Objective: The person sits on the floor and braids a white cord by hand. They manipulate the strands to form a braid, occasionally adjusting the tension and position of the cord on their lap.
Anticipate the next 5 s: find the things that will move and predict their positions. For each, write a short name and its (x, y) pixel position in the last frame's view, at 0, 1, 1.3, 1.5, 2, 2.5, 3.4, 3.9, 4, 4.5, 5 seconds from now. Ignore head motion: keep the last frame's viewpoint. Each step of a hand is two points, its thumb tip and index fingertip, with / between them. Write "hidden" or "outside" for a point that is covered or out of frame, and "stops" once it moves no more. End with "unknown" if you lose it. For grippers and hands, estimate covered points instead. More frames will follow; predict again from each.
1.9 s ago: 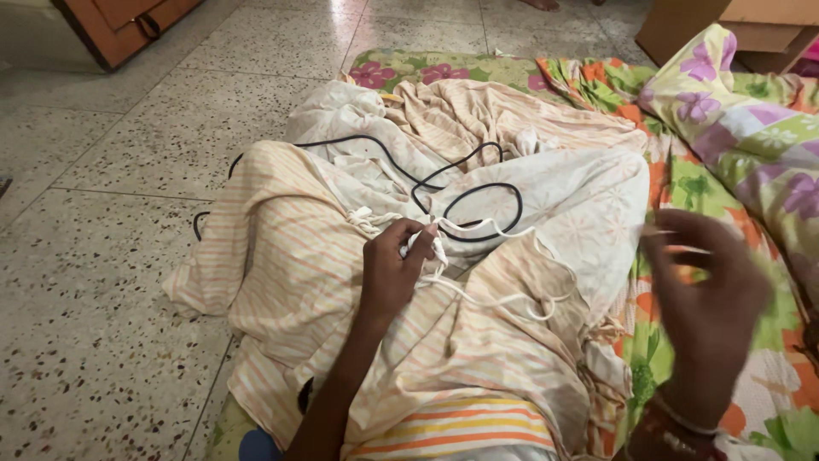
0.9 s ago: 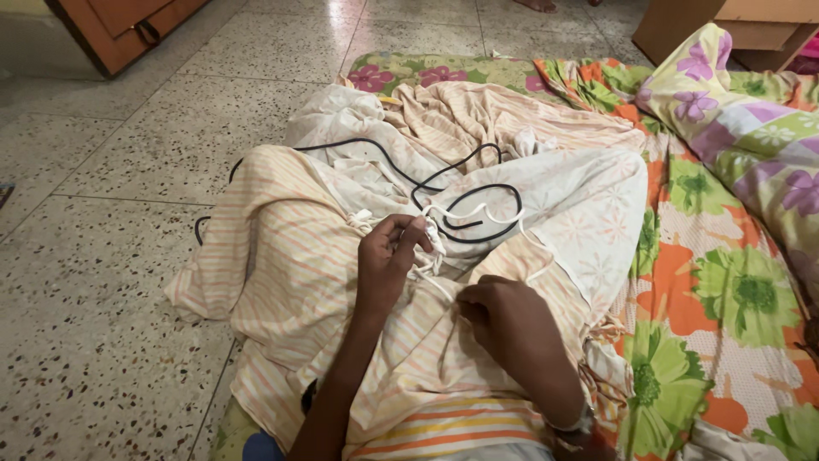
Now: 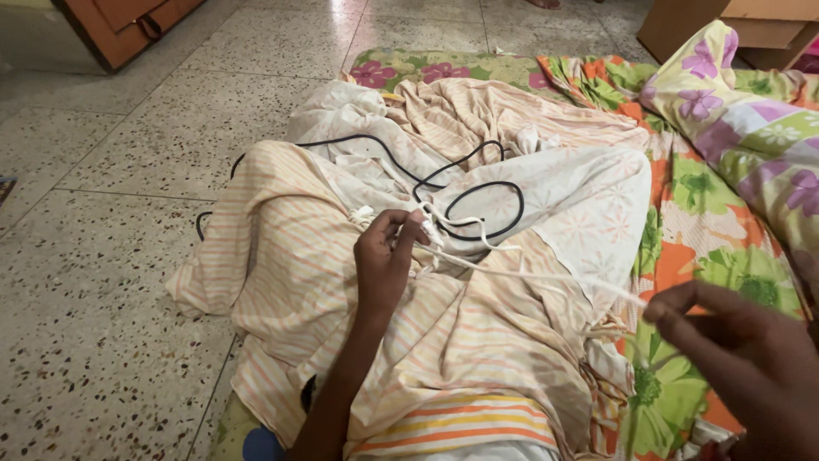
long white cord: (430, 233) (406, 222) (419, 222) (426, 230) (458, 253) (464, 257) (458, 256) (448, 239) (450, 238) (456, 245) (458, 248)
left hand: (418, 214)/(421, 226) (384, 206)/(390, 215) (397, 211)/(405, 218) (411, 218)/(419, 226) (444, 240)/(450, 252) (443, 242)/(454, 254) (455, 253)/(453, 237) (439, 233)/(438, 219) (439, 236)/(441, 217) (431, 227)/(444, 251) (441, 238)/(453, 250)
right hand: (657, 319)/(658, 320) (701, 293)/(690, 292) (753, 264)/(750, 264) (703, 248)/(712, 236) (472, 256)/(472, 223) (469, 265)/(462, 237) (469, 284)/(458, 262) (452, 265)/(450, 255) (455, 264)/(450, 252) (463, 274)/(462, 269) (470, 275)/(457, 267)

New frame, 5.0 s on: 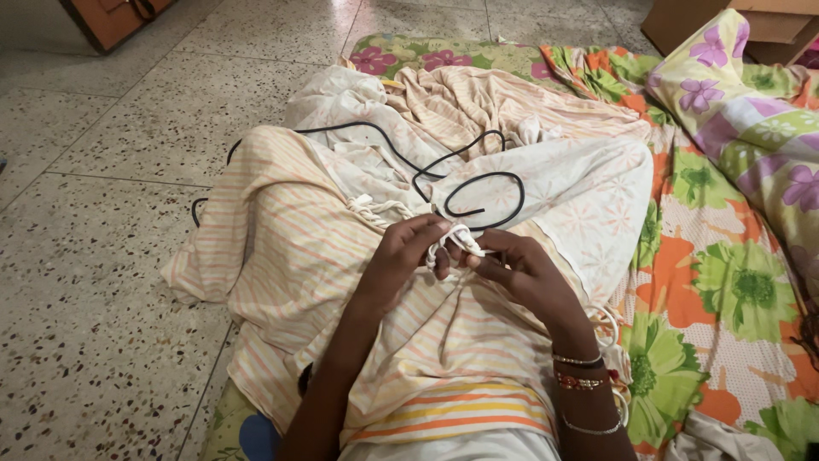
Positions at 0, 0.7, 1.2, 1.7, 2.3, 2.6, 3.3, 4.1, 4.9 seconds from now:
long white cord: (459, 238) (453, 245) (437, 252) (438, 246) (466, 243) (476, 253) (476, 253) (470, 242) (447, 233)
left hand: (442, 227)/(455, 240) (435, 222)/(446, 234) (441, 227)/(451, 229) (439, 216)/(454, 224) (470, 256)/(473, 227) (483, 280)/(487, 231) (475, 276)/(483, 249) (474, 275)/(461, 227) (469, 258)/(444, 232)
right hand: (471, 265)/(458, 257) (533, 392)/(518, 376) (538, 449)/(526, 434) (481, 242)/(481, 220) (502, 230)/(498, 226) (515, 216)/(514, 210) (500, 220)/(498, 216) (484, 259)/(479, 252) (472, 247)/(460, 257)

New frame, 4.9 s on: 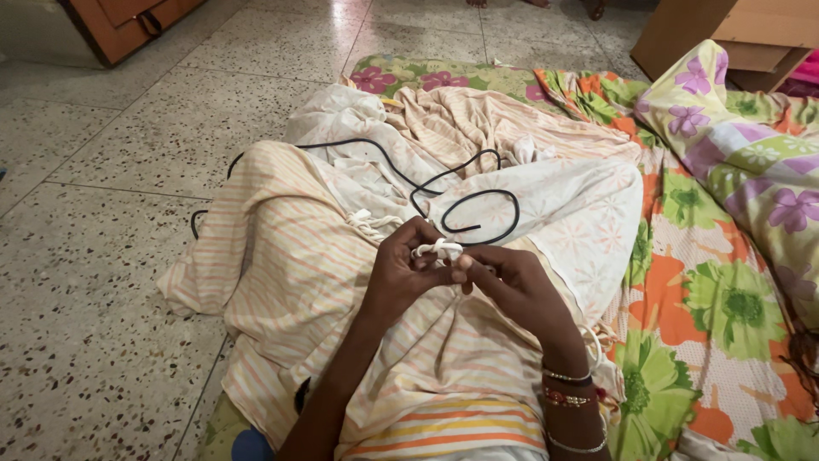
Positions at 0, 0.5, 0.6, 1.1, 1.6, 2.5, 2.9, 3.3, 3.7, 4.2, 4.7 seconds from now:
long white cord: (443, 250) (440, 251) (440, 251) (447, 253) (449, 259) (449, 258) (452, 257) (454, 263) (454, 275) (440, 265) (434, 263)
left hand: (464, 275)/(440, 249) (451, 256)/(444, 244) (450, 256)/(443, 246) (458, 256)/(453, 253) (443, 239)/(442, 250) (440, 237)/(440, 248) (418, 225)/(445, 241) (429, 231)/(447, 257) (449, 244)/(442, 286) (437, 237)/(436, 270) (418, 221)/(421, 259)
right hand: (467, 264)/(455, 273) (459, 265)/(449, 268) (456, 270)/(450, 269) (463, 271)/(461, 271) (452, 279)/(450, 275) (455, 278)/(458, 274) (468, 281)/(464, 274) (470, 290)/(466, 274) (464, 298)/(465, 287) (449, 284)/(452, 258) (446, 269)/(452, 245)

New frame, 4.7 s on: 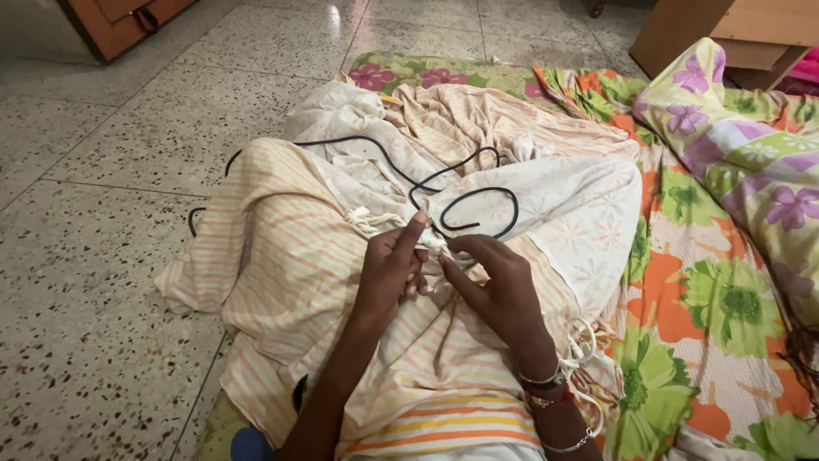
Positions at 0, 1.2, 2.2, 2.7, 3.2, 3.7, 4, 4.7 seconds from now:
long white cord: (434, 260) (446, 249) (467, 246) (471, 261) (477, 265) (460, 255) (445, 248) (442, 246)
left hand: (419, 217)/(421, 255) (429, 224)/(440, 244) (458, 251)/(468, 245) (463, 265)/(475, 267) (471, 262)/(473, 271) (452, 242)/(449, 257) (420, 219)/(424, 246) (422, 217)/(427, 243)
right hand: (445, 266)/(452, 242) (454, 268)/(458, 250) (492, 241)/(499, 235) (491, 244)/(494, 246) (492, 245)/(488, 256) (482, 249)/(473, 252) (492, 277)/(482, 264) (462, 275)/(457, 250)

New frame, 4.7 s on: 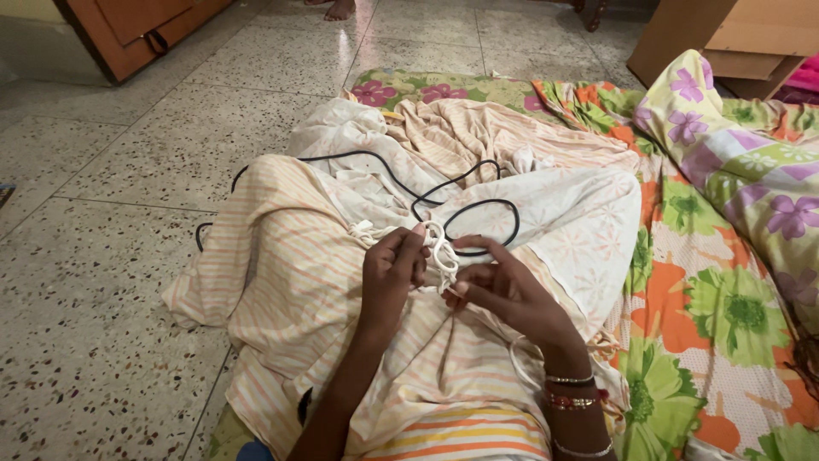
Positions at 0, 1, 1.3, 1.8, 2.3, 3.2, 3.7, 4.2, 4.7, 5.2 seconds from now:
long white cord: (440, 257) (432, 244) (433, 246) (424, 243) (423, 247) (338, 238) (345, 231) (327, 215) (281, 204) (341, 242)
black cable: (420, 199) (420, 199) (420, 199) (420, 199) (420, 199) (420, 199) (459, 168) (461, 89) (459, 135) (506, 94)
left hand: (420, 230)/(426, 255) (418, 235)/(418, 252) (416, 228)/(413, 255) (404, 226)/(405, 250) (396, 234)/(398, 256) (313, 224)/(321, 242) (319, 217)/(326, 232) (300, 203)/(310, 219) (254, 204)/(265, 205) (328, 276)/(319, 277)
right hand: (460, 286)/(455, 261) (593, 233)/(555, 228) (551, 247)/(554, 234) (511, 286)/(506, 274) (765, 266)/(755, 273) (639, 244)/(659, 246) (501, 208)/(513, 161) (509, 98)/(502, 108) (624, 229)/(614, 240) (608, 324)/(604, 322)

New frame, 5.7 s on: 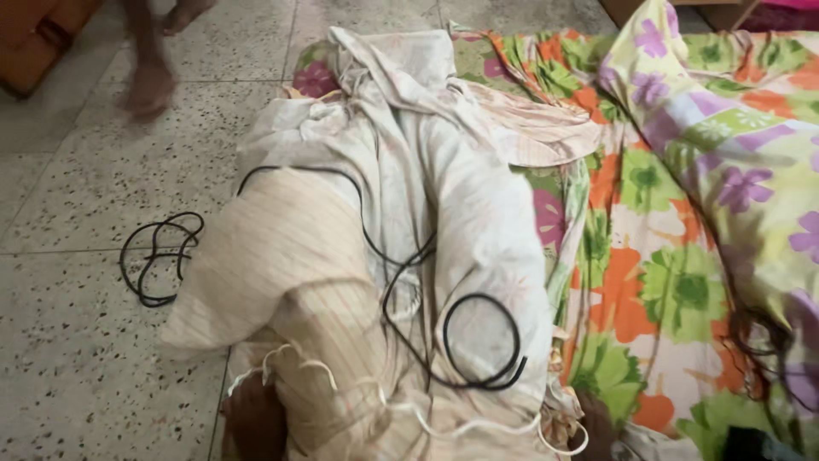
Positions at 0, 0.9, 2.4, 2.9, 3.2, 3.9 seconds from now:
long white cord: (279, 356) (320, 332) (307, 341) (330, 357) (345, 364) (334, 298)
knotted white cord bundle: (404, 302) (404, 302) (391, 314) (420, 228) (403, 280) (398, 304)
black cable: (401, 265) (400, 287) (393, 279) (398, 180) (417, 235) (443, 245)
left hand: (272, 377)/(264, 366) (315, 350)/(306, 336) (311, 362)/(304, 355) (326, 387)/(319, 369) (340, 391)/(331, 378) (310, 307)/(328, 327)
right hand: (558, 392)/(557, 385) (487, 333)/(503, 337) (401, 294)/(398, 281) (445, 206)/(448, 174) (433, 256)/(417, 221) (438, 309)/(459, 297)

